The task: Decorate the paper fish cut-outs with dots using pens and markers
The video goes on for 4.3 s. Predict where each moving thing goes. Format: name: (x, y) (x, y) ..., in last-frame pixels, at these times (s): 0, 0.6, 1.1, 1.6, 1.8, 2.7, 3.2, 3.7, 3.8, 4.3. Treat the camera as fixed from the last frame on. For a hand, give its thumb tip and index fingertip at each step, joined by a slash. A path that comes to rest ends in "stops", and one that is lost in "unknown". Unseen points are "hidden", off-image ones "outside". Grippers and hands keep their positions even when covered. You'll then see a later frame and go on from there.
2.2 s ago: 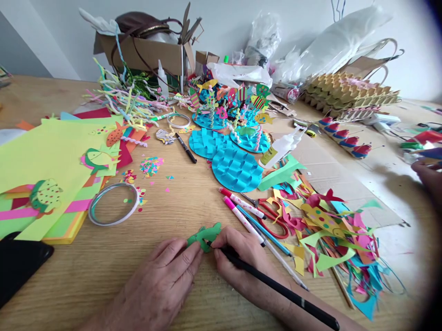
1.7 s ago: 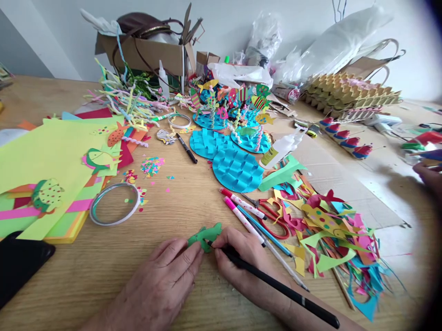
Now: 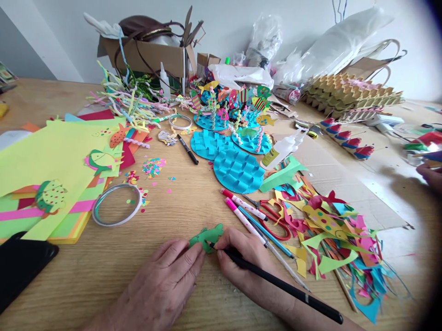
black pencil: (276, 281) (275, 280) (274, 280) (283, 265) (283, 262) (285, 285) stops
left hand: (188, 273)/(207, 258) (184, 273)/(206, 257) (188, 272)/(207, 258) (189, 272)/(207, 256) (195, 273)/(209, 254) (198, 271)/(213, 252) (201, 272)/(212, 254) (200, 271)/(212, 253) (200, 271)/(211, 253) (196, 271)/(213, 252)
right hand: (222, 251)/(218, 256) (223, 250)/(218, 255) (223, 250)/(219, 255) (229, 245)/(225, 249) (229, 246)/(224, 248) (229, 255)/(226, 261) stops

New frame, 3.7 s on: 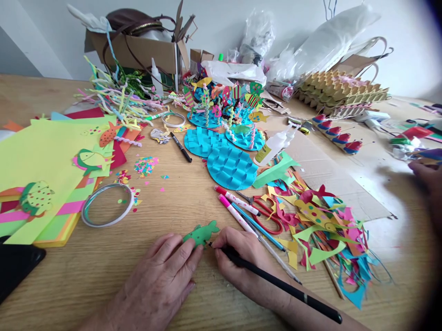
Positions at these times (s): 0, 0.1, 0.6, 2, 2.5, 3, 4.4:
black pencil: (274, 280) (274, 279) (273, 280) (275, 281) (276, 280) (275, 279) (203, 195)
left hand: (193, 269)/(205, 250) (193, 269)/(204, 250) (189, 269)/(206, 249) (188, 269)/(207, 249) (187, 268)/(206, 249) (187, 269)/(208, 248) (173, 264)/(197, 258)
right hand: (222, 251)/(219, 259) (222, 251)/(218, 258) (222, 251)/(219, 258) (222, 251)/(219, 259) (223, 250)/(220, 258) (222, 251)/(219, 257) (189, 181)/(185, 183)

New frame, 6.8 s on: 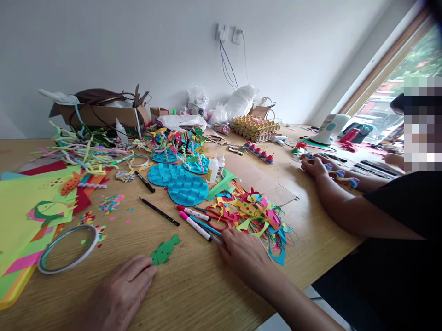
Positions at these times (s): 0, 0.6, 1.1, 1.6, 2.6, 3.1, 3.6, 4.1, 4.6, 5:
clear pen with black ends: (221, 243) (209, 250) outside (175, 290) (233, 260) (227, 252) stops
blue marker pen: (207, 227) (207, 227) (207, 227) (207, 227) (207, 227) (212, 236) (183, 324) (179, 305) (193, 249) (190, 256)
left hand: (146, 274)/(163, 272) (142, 267)/(157, 266) unknown
right hand: (224, 244)/(224, 246) (219, 265)/(228, 279) outside (194, 305)/(194, 312) (223, 235)/(223, 238) (232, 255)/(232, 264) outside/(184, 329) (185, 304)/(169, 312) (178, 252)/(182, 255) (175, 256)/(170, 263)

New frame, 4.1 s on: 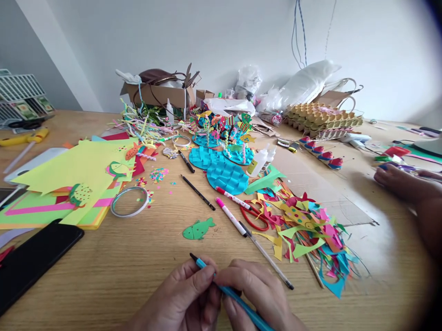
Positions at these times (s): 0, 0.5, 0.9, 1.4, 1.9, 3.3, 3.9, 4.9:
blue marker pen: (231, 294) (242, 243) (235, 249) (229, 246) (228, 246) (227, 247) (233, 235) (228, 244)
left hand: (210, 265)/(214, 278) (178, 252)/(197, 262) (183, 246)/(197, 242) (177, 254)/(198, 242) stops
right hand: (228, 291)/(213, 292) (217, 236)/(221, 240) (212, 238)/(206, 242) (211, 238)/(205, 242) (210, 238)/(203, 242) (209, 239)/(203, 243) (208, 234)/(204, 239) (206, 237)/(202, 240)

